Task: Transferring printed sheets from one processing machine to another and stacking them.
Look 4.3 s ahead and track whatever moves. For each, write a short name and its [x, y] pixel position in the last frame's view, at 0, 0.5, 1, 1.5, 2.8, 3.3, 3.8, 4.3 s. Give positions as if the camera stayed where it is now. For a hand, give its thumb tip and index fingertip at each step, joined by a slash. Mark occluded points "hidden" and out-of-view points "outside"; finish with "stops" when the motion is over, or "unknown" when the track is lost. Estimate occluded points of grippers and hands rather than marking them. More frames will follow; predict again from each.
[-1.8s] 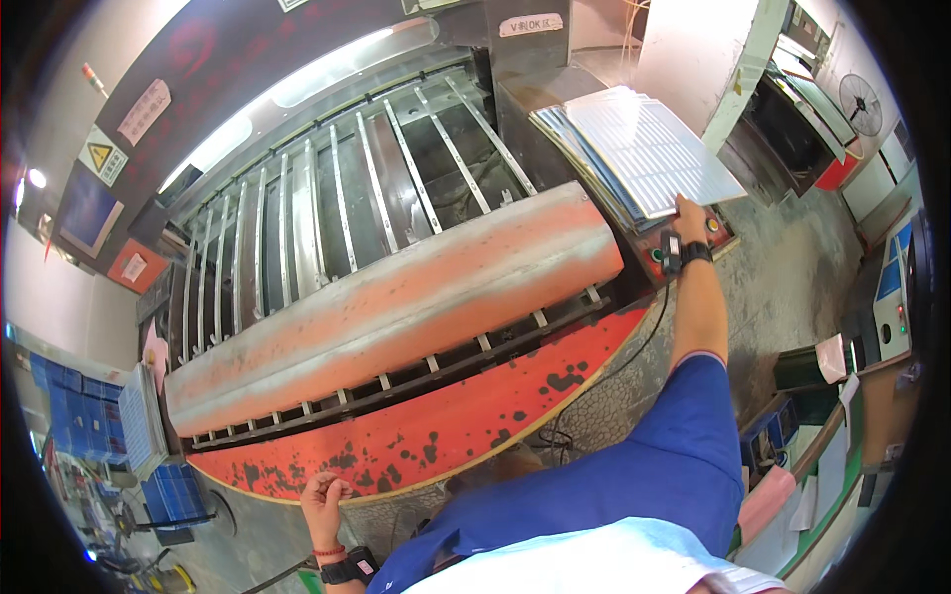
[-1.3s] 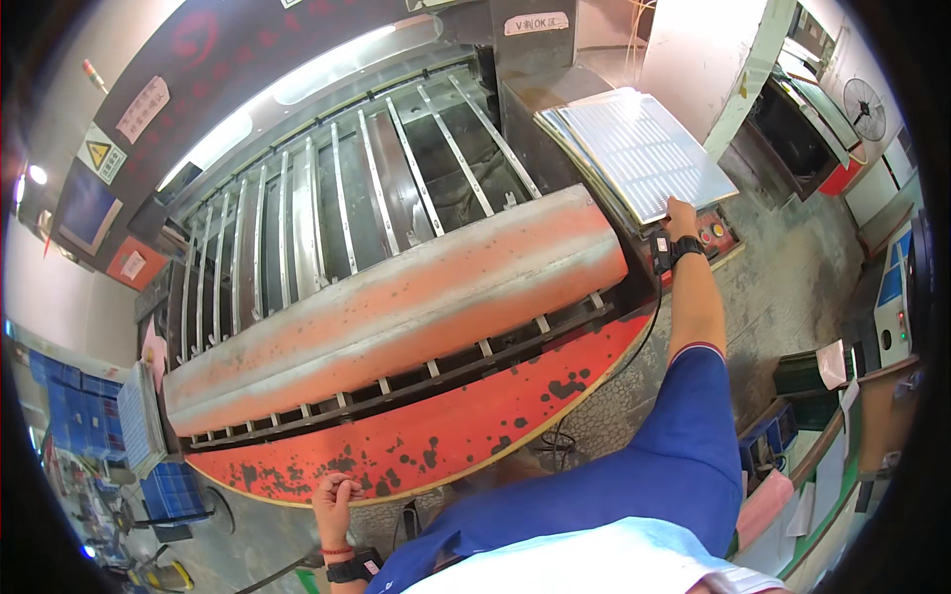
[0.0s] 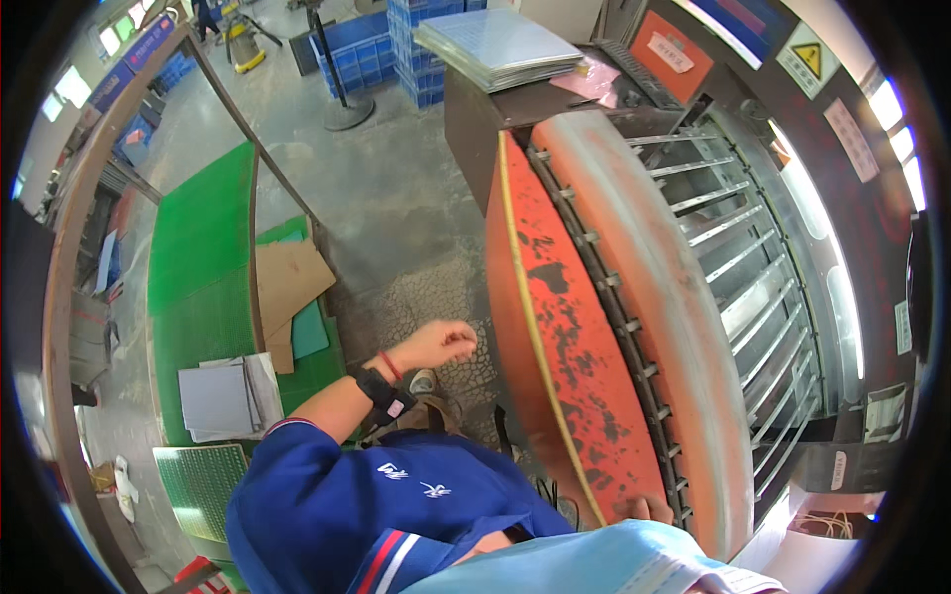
pale blue printed sheet with gold edge: [498, 40] [498, 40] [498, 40] [498, 40] [511, 72] [507, 70] [503, 64] [485, 55]
pale blue printed sheet with gold edge: hidden hidden hidden hidden [470, 16] [473, 18] [439, 19] [467, 31]
left hand: [471, 346]/[473, 346] [375, 230]/[380, 231] [371, 104]/[374, 105] [386, 34]/[388, 37] [420, 26]/[417, 21] [434, 26]/[427, 28] [395, 49]/[388, 57] [393, 52]/[391, 60]
right hand: [640, 506]/[627, 507] [502, 287]/[493, 300] [481, 125]/[476, 134] [501, 99]/[496, 105] [555, 139]/[552, 147] [554, 143]/[551, 146] [551, 135]/[547, 140] [532, 95]/[540, 102]

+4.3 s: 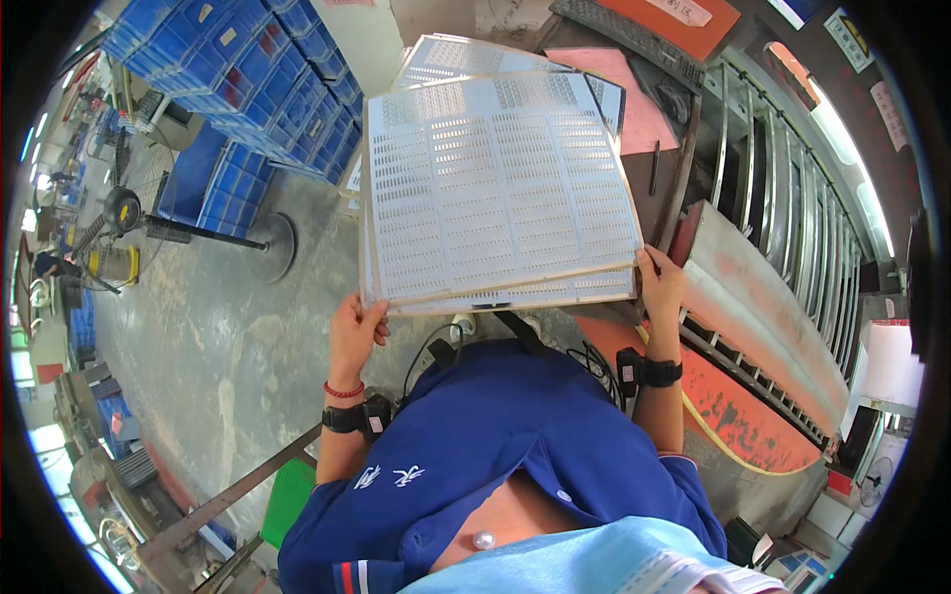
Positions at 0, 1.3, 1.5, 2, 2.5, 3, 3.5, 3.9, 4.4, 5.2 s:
pale blue printed sheet with gold edge: [502, 181] [490, 189] [489, 178] [656, 300] [803, 360] [800, 234] [765, 185] [753, 186] [764, 197] [764, 201]
pale blue printed sheet with gold edge: [498, 205] [491, 231] [500, 221] [665, 340] [810, 387] [811, 261] [765, 202] [759, 204] [768, 216] [770, 220]
left hand: [375, 298]/[380, 307] [363, 275]/[374, 276] [361, 280]/[367, 286] [501, 360]/[502, 364] [749, 366]/[743, 369] [774, 237]/[760, 241] [723, 177]/[714, 182] [703, 195]/[690, 189] [720, 210]/[706, 199] [719, 213]/[703, 205]
right hand: [645, 251]/[648, 243] [636, 253]/[626, 248] [635, 266]/[628, 265] [728, 419]/[725, 410] [818, 447]/[813, 442] [833, 315]/[826, 316] [803, 267]/[797, 271] [794, 281]/[786, 275] [805, 285]/[798, 280] [803, 291]/[795, 289]

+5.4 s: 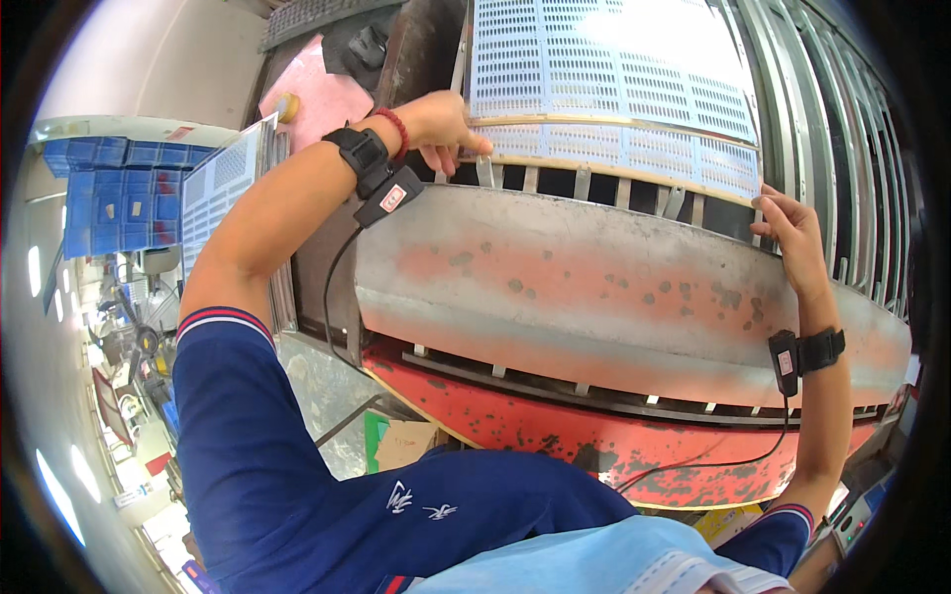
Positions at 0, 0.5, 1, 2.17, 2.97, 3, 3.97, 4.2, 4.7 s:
left hand: [486, 148]/[461, 149] [486, 145]/[458, 146] [491, 151]/[464, 148] [489, 155]/[461, 156] [485, 144]/[455, 144] [486, 144]/[455, 144] [492, 154]/[455, 156] [481, 156]/[455, 143] [550, 162]/[565, 74]
right hand: [767, 201]/[753, 199] [770, 194]/[756, 191] [774, 194]/[763, 186] [770, 199]/[759, 203] [774, 195]/[762, 190] [774, 195]/[763, 189] [770, 198]/[761, 212] [766, 198]/[763, 224] [759, 198]/[751, 209]

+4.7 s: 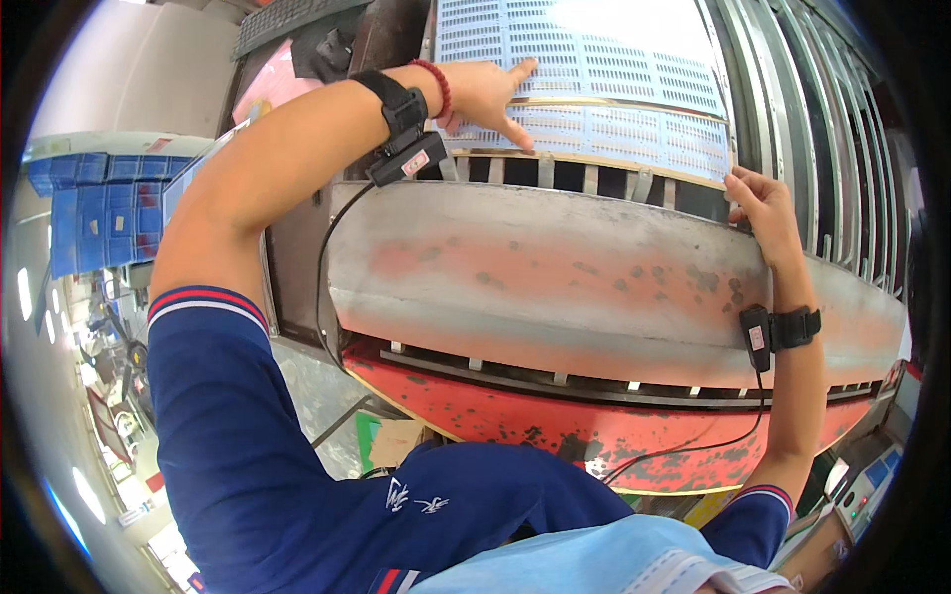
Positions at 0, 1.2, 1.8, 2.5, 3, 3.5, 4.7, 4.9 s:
pale blue printed sheet with gold edge: [576, 42] [579, 47] [575, 39] [595, 42] [599, 40] [594, 34] [794, 92] [841, 144]
pale blue printed sheet with gold edge: [576, 86] [580, 91] [577, 85] [602, 88] [604, 83] [610, 72] stops
left hand: [516, 152]/[529, 65] [527, 154]/[540, 59] [526, 158]/[545, 59] [595, 163]/[575, 113] [596, 164]/[572, 104] [605, 144]/[570, 95] [659, 89]/[632, 97] [762, 138]/[742, 140]
right hand: [731, 176]/[725, 188] [691, 178]/[666, 180] [685, 177]/[672, 186] [654, 172]/[650, 166] [725, 169]/[697, 168] [733, 118]/[723, 110] [884, 167]/[881, 172] [898, 214]/[893, 215]

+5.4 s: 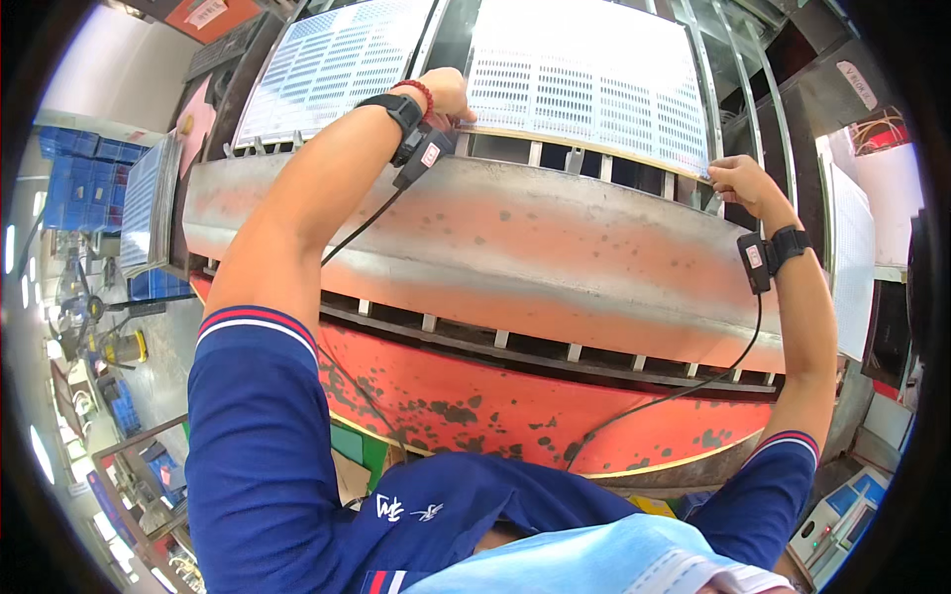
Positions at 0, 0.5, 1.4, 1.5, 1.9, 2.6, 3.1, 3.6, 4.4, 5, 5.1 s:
pale blue printed sheet with gold edge: [587, 71] [611, 80] [621, 92] [623, 91] [622, 93] [621, 93] [618, 89] [620, 92] [627, 82] stops
left hand: [475, 117]/[453, 117] [538, 142]/[544, 97] [536, 151]/[549, 108] [538, 155]/[550, 108] [541, 158]/[548, 111] [548, 149]/[602, 134] [552, 155]/[600, 134] [554, 151]/[600, 136] [682, 201]/[695, 136] [683, 198]/[703, 137] [682, 196]/[703, 137]
right hand: [709, 169]/[706, 174] [713, 171]/[711, 175] [713, 182]/[715, 184] [715, 184]/[717, 185] [714, 186]/[717, 189] [712, 186]/[718, 194] [711, 183]/[714, 187] [712, 188]/[717, 195] stops

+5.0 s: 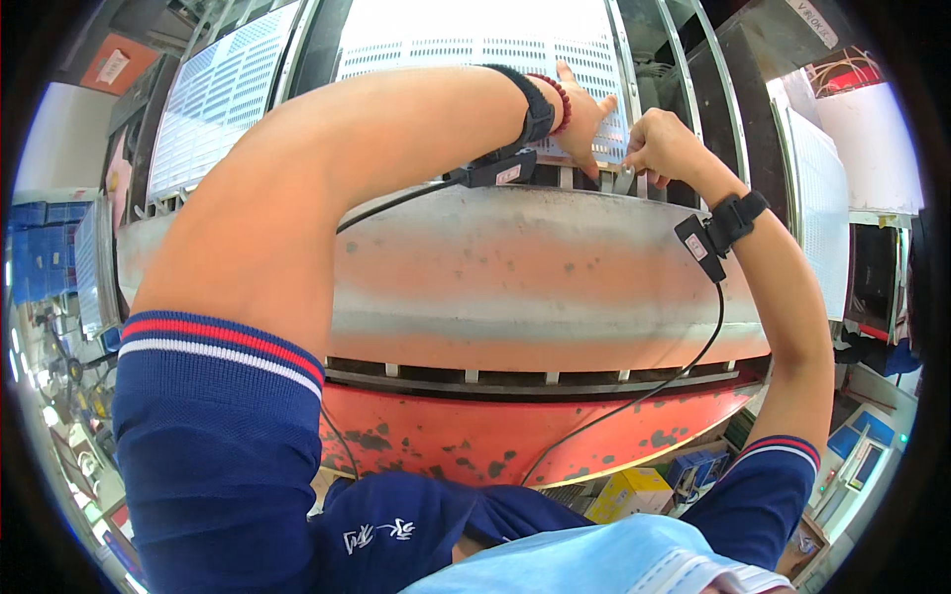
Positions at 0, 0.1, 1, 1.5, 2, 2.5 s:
pale blue printed sheet with gold edge: [478, 52] [477, 52] [483, 60] [460, 79] stops
left hand: [591, 177]/[615, 98] [589, 175]/[615, 97] [583, 174]/[609, 98] [564, 109]/[567, 53] [338, 138]/[387, 116] [369, 148]/[425, 142]
right hand: [631, 166]/[639, 165] [630, 166]/[640, 165] [630, 167]/[637, 164] [646, 156]/[653, 155] [564, 154]/[555, 151] [581, 138]/[549, 121]

